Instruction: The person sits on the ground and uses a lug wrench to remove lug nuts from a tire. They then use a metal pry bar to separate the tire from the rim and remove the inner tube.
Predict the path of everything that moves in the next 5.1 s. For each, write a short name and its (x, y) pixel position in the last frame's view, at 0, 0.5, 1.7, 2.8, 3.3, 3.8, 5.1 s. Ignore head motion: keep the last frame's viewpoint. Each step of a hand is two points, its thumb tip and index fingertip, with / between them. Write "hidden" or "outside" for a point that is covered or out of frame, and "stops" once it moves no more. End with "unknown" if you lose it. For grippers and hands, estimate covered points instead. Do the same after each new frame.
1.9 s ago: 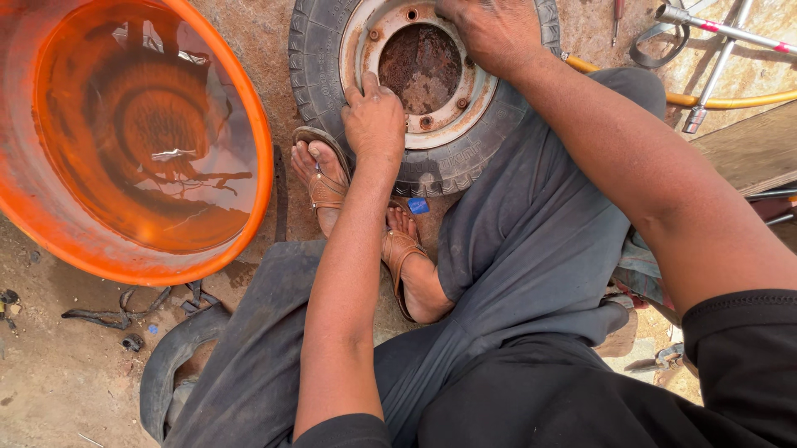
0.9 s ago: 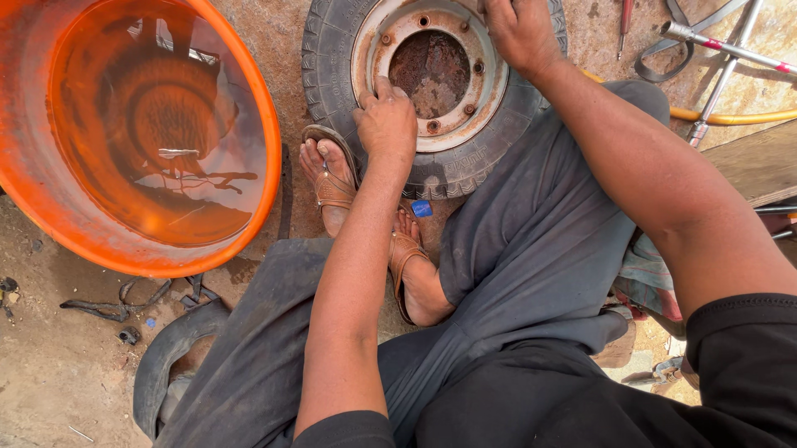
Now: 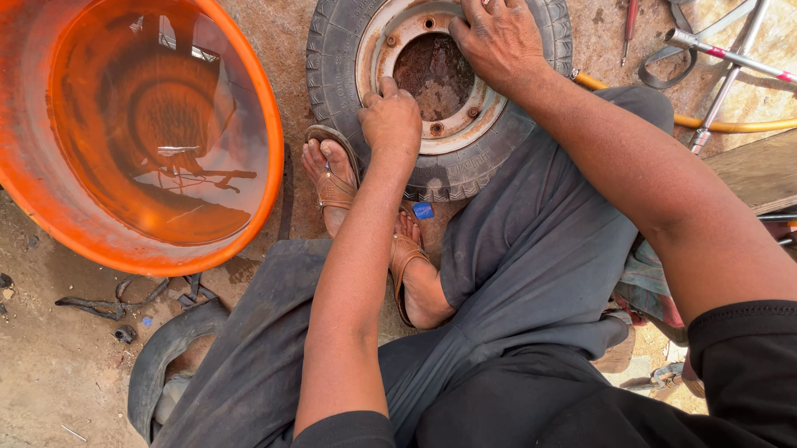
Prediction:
left hand: (403, 114)/(392, 104) (405, 110)/(397, 98) (409, 108)/(398, 98) (408, 104)/(395, 93) (410, 114)/(393, 100) (408, 115)/(395, 97) (412, 92)/(408, 112)
right hand: (468, 33)/(464, 20) (464, 33)/(454, 11) (470, 37)/(434, 29) (387, 48)/(403, 30) (388, 46)/(404, 31) (391, 48)/(402, 31) (395, 37)/(408, 28)

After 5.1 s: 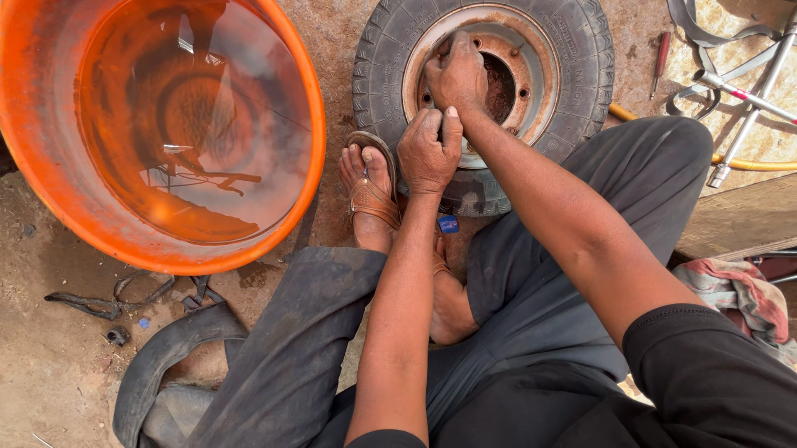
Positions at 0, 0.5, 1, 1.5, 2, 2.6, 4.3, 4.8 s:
left hand: (452, 109)/(443, 128) (452, 104)/(445, 125) (454, 104)/(445, 125) (460, 106)/(447, 125) (470, 102)/(458, 112) (495, 140)/(503, 116) (505, 141)/(515, 122) (503, 140)/(511, 125)
right hand: (433, 56)/(446, 48) (433, 50)/(447, 43) (432, 55)/(443, 44) (432, 46)/(442, 41) (491, 77)/(468, 96) (654, 13)/(648, 14) unknown

